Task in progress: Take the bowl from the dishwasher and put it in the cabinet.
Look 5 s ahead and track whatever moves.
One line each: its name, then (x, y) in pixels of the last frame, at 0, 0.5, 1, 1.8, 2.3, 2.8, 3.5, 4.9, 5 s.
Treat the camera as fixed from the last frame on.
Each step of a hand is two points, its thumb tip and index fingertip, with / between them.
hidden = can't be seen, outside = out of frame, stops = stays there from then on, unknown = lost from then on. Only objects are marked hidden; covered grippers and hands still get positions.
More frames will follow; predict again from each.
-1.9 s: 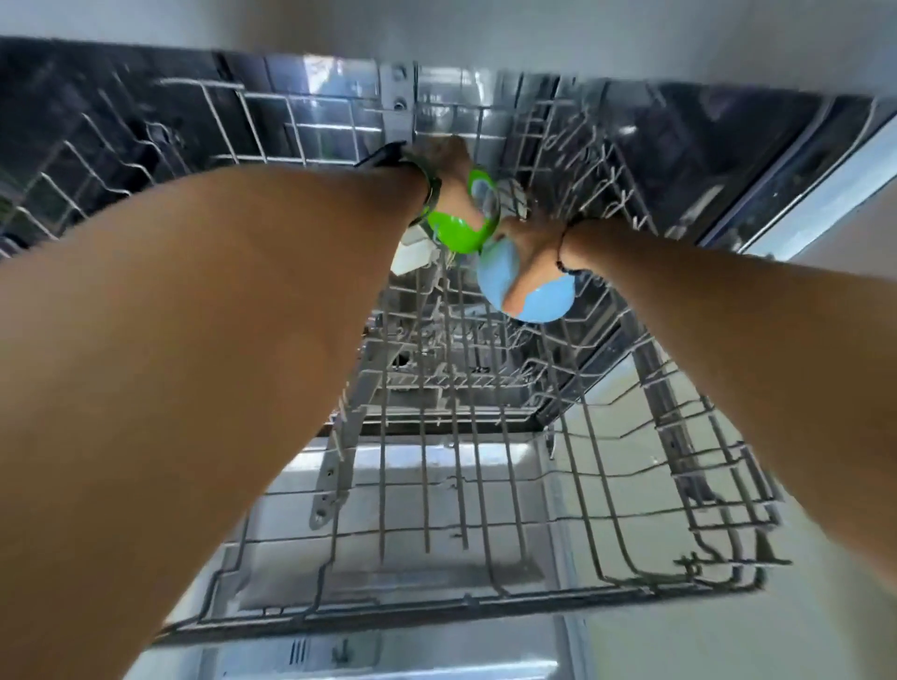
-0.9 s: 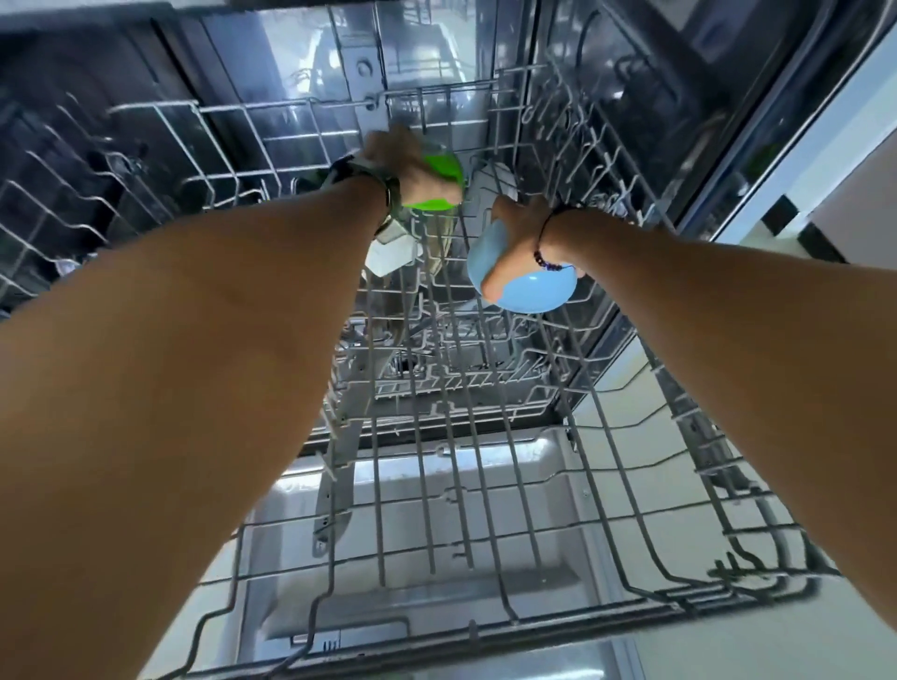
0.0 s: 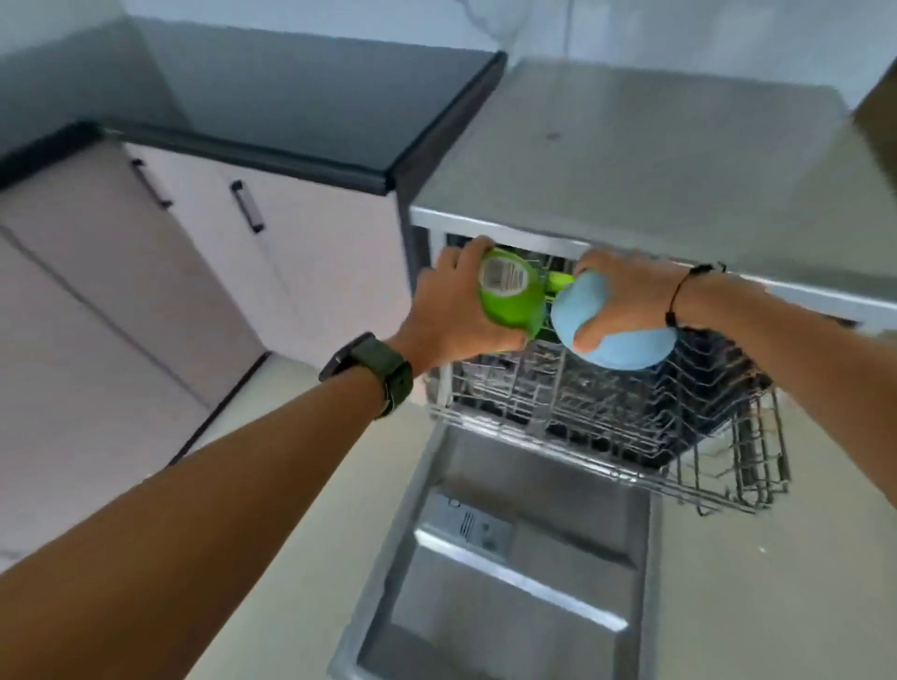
round green bowl: (510, 293) outside outside outside outside outside outside outside outside
light blue bowl: (611, 324) outside outside outside outside outside outside outside outside
left hand: (531, 336)/(490, 245) outside outside outside outside outside outside outside outside
right hand: (563, 351)/(564, 274) outside outside outside outside outside outside outside outside

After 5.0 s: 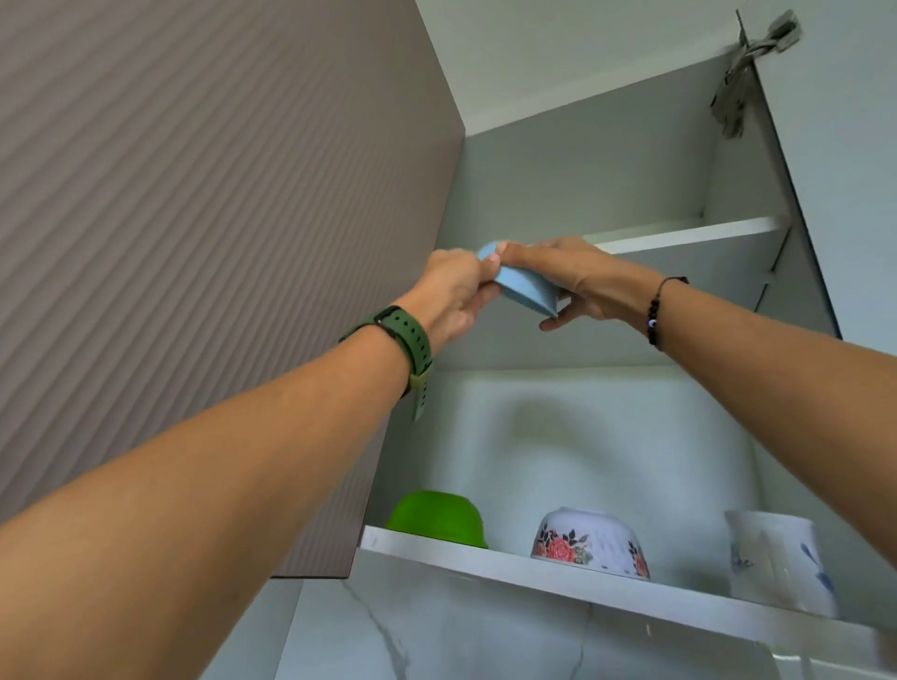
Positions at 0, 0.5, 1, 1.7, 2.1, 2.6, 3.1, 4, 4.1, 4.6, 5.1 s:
light blue bowl: (521, 282) (502, 201) (487, 243) (482, 259) (507, 248) (507, 248) hidden hidden hidden hidden hidden
left hand: (497, 264)/(495, 258) (487, 172)/(486, 171) (483, 216)/(476, 242) (451, 277)/(465, 268) (488, 293)/(491, 253) (736, 528)/(666, 398) unknown
right hand: (493, 256)/(507, 274) (510, 198)/(504, 173) (491, 236)/(496, 236) (510, 253)/(506, 253) (551, 311)/(547, 301) (795, 497)/(755, 447) unknown

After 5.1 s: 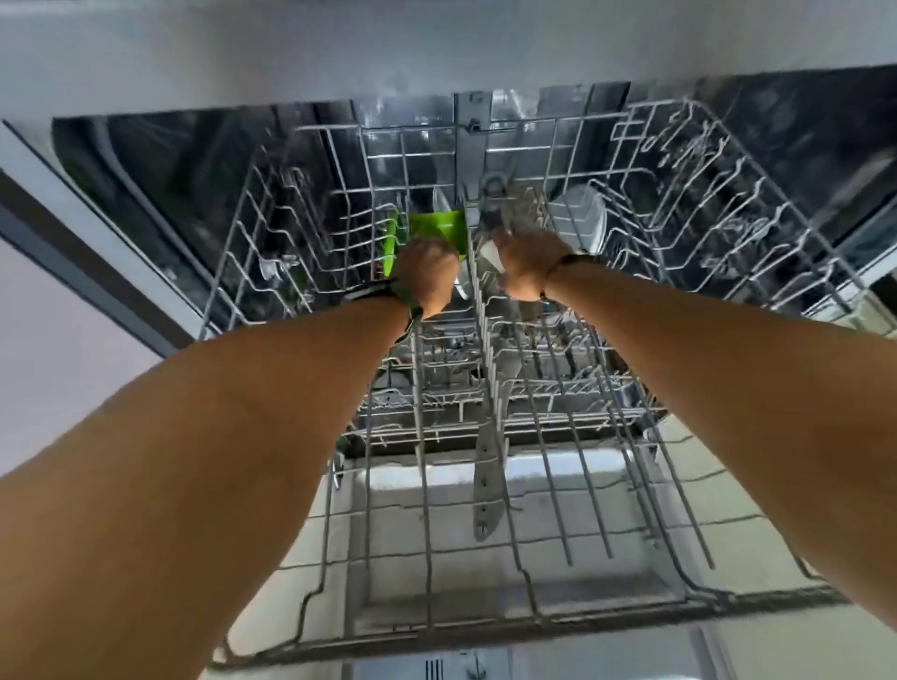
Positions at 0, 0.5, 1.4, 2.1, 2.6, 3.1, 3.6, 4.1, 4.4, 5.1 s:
small square white bowl: (493, 254) (492, 265) (513, 260) hidden hidden hidden hidden hidden hidden hidden
left hand: (433, 262)/(443, 265) (440, 261)/(449, 246) (405, 229)/(428, 225) unknown
right hand: (508, 272)/(495, 228) (493, 286)/(494, 213) (504, 298)/(496, 224) unknown

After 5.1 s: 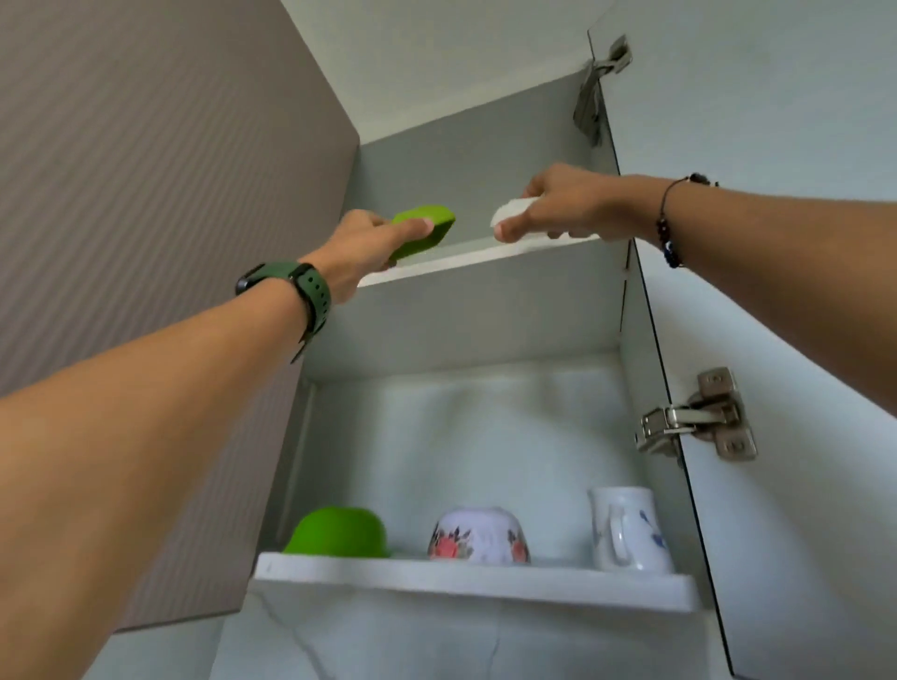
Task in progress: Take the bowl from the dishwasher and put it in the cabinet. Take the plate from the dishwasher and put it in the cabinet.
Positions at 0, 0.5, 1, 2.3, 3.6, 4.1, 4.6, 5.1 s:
small square green bowl: (422, 230) (460, 247) hidden (457, 253) (457, 253) hidden hidden hidden
left hand: (432, 220)/(409, 236) (477, 233)/(446, 241) (470, 247)/(455, 256) (482, 443)/(471, 380) unknown
right hand: (490, 231)/(522, 235) (520, 243)/(530, 245) (515, 232)/(524, 220) (527, 401)/(560, 407) unknown

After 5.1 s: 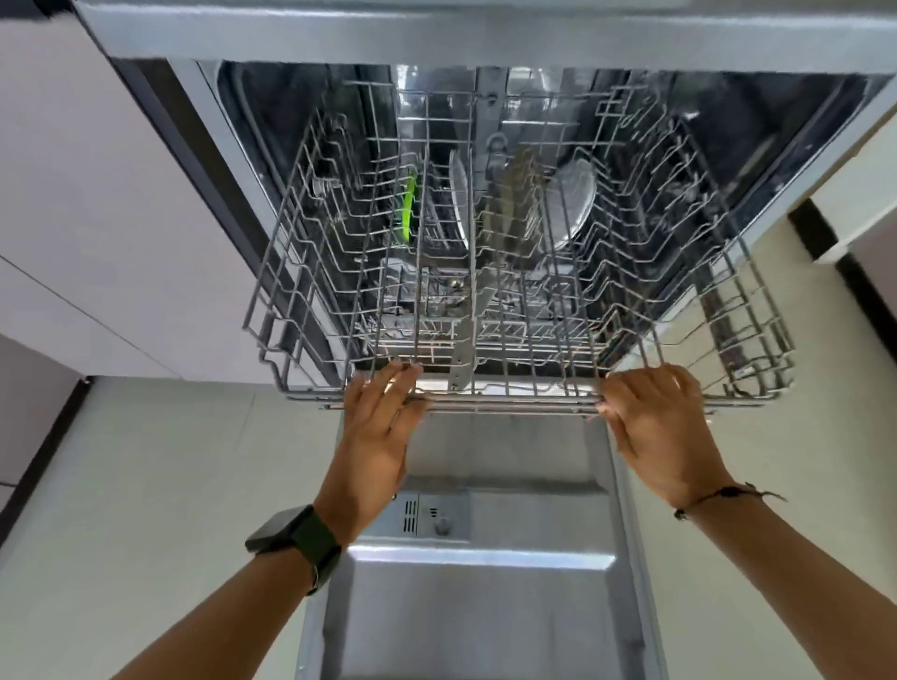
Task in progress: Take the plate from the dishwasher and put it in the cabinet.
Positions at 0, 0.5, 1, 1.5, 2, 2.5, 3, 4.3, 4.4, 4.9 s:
upper dishwasher wire rack: (498, 259) (499, 170) (504, 181) (505, 237) hidden hidden hidden hidden hidden hidden
lower dishwasher wire rack: (484, 294) (484, 294) (484, 294) (484, 294) (477, 302) (477, 369) (483, 461) (483, 514) stops
left hand: (392, 429)/(425, 387) (413, 236)/(423, 236) (412, 226)/(430, 206) (439, 351)/(448, 318) (440, 353)/(443, 340) (423, 461)/(439, 446) (411, 614)/(436, 589) (417, 658)/(423, 650) (426, 643)/(436, 639) (391, 483)/(397, 476)
right hand: (617, 396)/(607, 392) (577, 239)/(580, 242) (575, 231)/(567, 203) (524, 352)/(524, 315) (508, 345)/(505, 334) (511, 460)/(518, 462) (522, 595)/(529, 591) outside/(508, 666) (523, 631)/(519, 627) (466, 456)/(467, 462)

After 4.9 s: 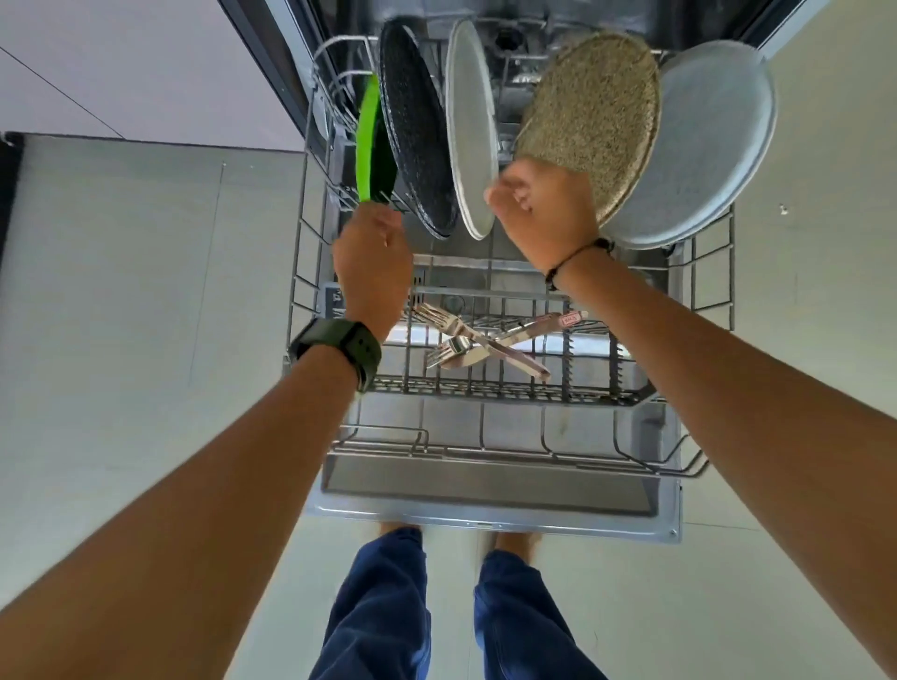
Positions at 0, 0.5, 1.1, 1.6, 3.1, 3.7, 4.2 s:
green plate: (373, 143) (372, 113) (384, 101) (323, 120) hidden hidden hidden
dark speckled plate: (418, 129) (398, 77) (406, 82) (393, 50) (354, 210) (319, 249) (330, 243)
white plate: (471, 126) (471, 126) (471, 126) (471, 126) (471, 126) (474, 120) (366, 132)
left hand: (384, 217)/(392, 213) (345, 162)/(347, 134) (377, 145)/(361, 122) (275, 120)/(243, 19) (292, 263)/(282, 229) (264, 297)/(258, 269) (280, 277)/(285, 256)
right hand: (492, 173)/(492, 189) (391, 118)/(418, 95) (411, 150)/(424, 126) (404, 155)/(410, 132) (362, 257)/(367, 205) (453, 144)/(459, 152) (388, 193)/(325, 139)

